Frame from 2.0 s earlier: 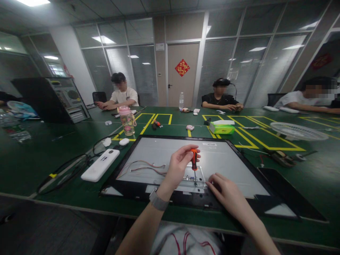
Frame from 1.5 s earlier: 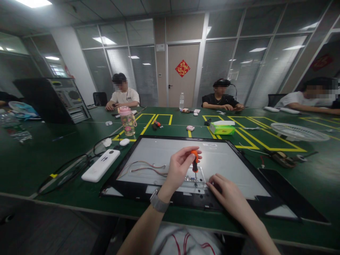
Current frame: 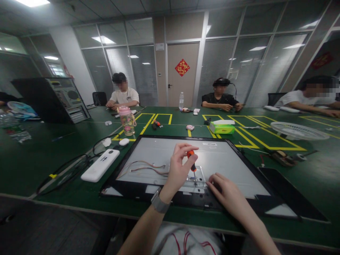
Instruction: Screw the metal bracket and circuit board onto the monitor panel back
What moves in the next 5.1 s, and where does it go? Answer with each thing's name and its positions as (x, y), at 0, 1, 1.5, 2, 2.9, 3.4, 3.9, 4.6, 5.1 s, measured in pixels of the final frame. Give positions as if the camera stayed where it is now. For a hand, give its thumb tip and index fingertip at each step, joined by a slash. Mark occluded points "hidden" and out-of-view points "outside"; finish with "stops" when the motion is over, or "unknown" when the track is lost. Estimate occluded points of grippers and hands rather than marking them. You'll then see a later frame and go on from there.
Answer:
orange and black screwdriver: (193, 166) (191, 164) (190, 166) (191, 167) (192, 166) (169, 157) (169, 161) (172, 163) (170, 164)
left hand: (193, 152)/(197, 150) (187, 150)/(192, 146) (186, 151)/(193, 149) (191, 152)/(195, 151) (191, 153)/(196, 148) (169, 149)/(162, 140) (172, 152)/(166, 142) (173, 157)/(173, 150) (169, 150)/(171, 150)

